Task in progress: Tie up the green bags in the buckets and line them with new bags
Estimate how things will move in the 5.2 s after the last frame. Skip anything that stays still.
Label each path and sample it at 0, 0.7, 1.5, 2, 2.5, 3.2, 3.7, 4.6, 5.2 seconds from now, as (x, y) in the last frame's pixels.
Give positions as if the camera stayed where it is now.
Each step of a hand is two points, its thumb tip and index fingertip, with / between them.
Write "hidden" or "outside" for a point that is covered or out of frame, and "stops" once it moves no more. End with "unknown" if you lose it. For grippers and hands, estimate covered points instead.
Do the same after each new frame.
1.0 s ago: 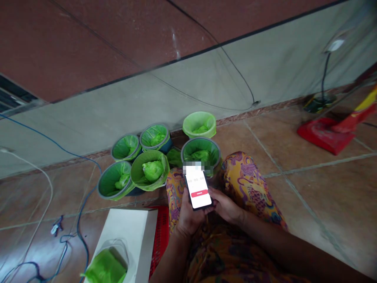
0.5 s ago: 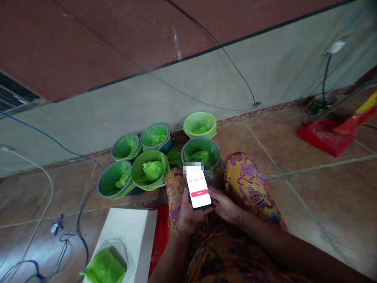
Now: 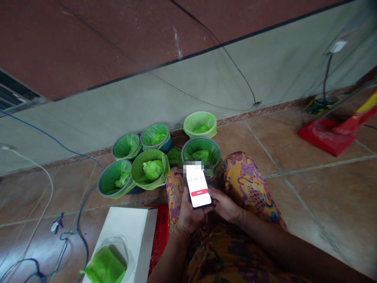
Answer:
smartphone: (197, 186) (198, 186) (193, 187) (193, 188) (194, 187) (195, 187) (182, 191) (139, 229) (143, 230)
left hand: (194, 187)/(201, 183) (189, 186)/(201, 184) (182, 189)/(199, 185) (182, 190)/(200, 186) (183, 189)/(202, 186) (184, 189)/(204, 186) (172, 194)/(195, 190) (137, 236)/(151, 221) (141, 237)/(152, 221)
right hand: (206, 189)/(197, 186) (206, 190)/(198, 186) (202, 192)/(194, 192) (203, 190)/(193, 192) (204, 189)/(194, 195) (205, 188)/(194, 195) (197, 188)/(187, 192) (141, 223)/(146, 234) (144, 222)/(149, 230)

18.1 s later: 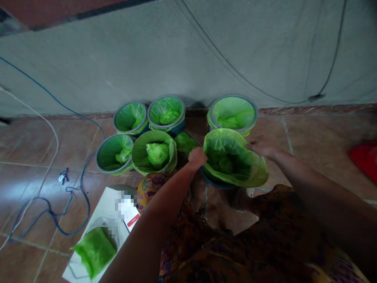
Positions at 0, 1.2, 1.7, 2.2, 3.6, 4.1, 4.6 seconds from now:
green drawstring trash bag: (232, 160) (227, 157) (227, 157) (227, 158) (225, 153) (228, 150) (227, 158)
left hand: (203, 157)/(201, 156) (199, 155)/(199, 157) (199, 148)/(194, 148) (205, 140)/(203, 140) (217, 171)/(217, 173) (226, 170)/(224, 171) (216, 183)/(218, 186)
right hand: (247, 146)/(246, 150) (251, 158)/(253, 161) (249, 150)/(251, 152) (248, 143)/(246, 146) (258, 146)/(259, 146) (236, 184)/(225, 169) (245, 182)/(240, 182)

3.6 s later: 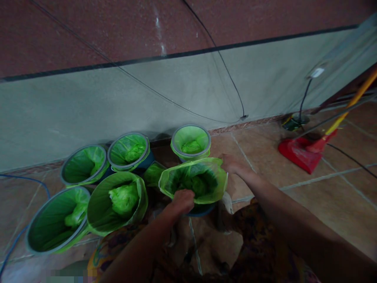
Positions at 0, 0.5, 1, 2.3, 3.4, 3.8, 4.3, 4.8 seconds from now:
green drawstring trash bag: (194, 180) (194, 178) (196, 186) (194, 184) (192, 190) (191, 190) (194, 190) (195, 194)
left hand: (190, 202)/(192, 204) (196, 200)/(196, 201) (192, 217)/(195, 219) (167, 175)/(161, 169) (189, 164)/(190, 164) (186, 160)/(189, 163) (190, 169)/(192, 173) (202, 176)/(200, 185)
right hand: (218, 167)/(219, 166) (208, 212)/(196, 199) (216, 207)/(213, 207) (217, 163)/(220, 162) (192, 160)/(196, 161) (186, 166)/(190, 165) (195, 155)/(195, 155) (191, 155)/(191, 155)

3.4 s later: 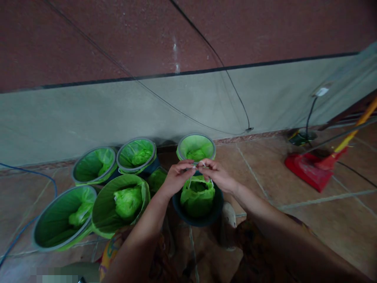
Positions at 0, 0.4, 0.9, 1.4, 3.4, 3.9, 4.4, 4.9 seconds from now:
left hand: (195, 171)/(196, 171) (192, 167)/(195, 170) (195, 177)/(197, 180) (206, 184)/(204, 193) (197, 178)/(199, 180) (194, 176)/(196, 179) (188, 178)/(189, 184) (199, 173)/(197, 176)
right hand: (199, 167)/(202, 169) (192, 172)/(196, 172) (201, 163)/(201, 163) (197, 163)/(197, 162) unknown

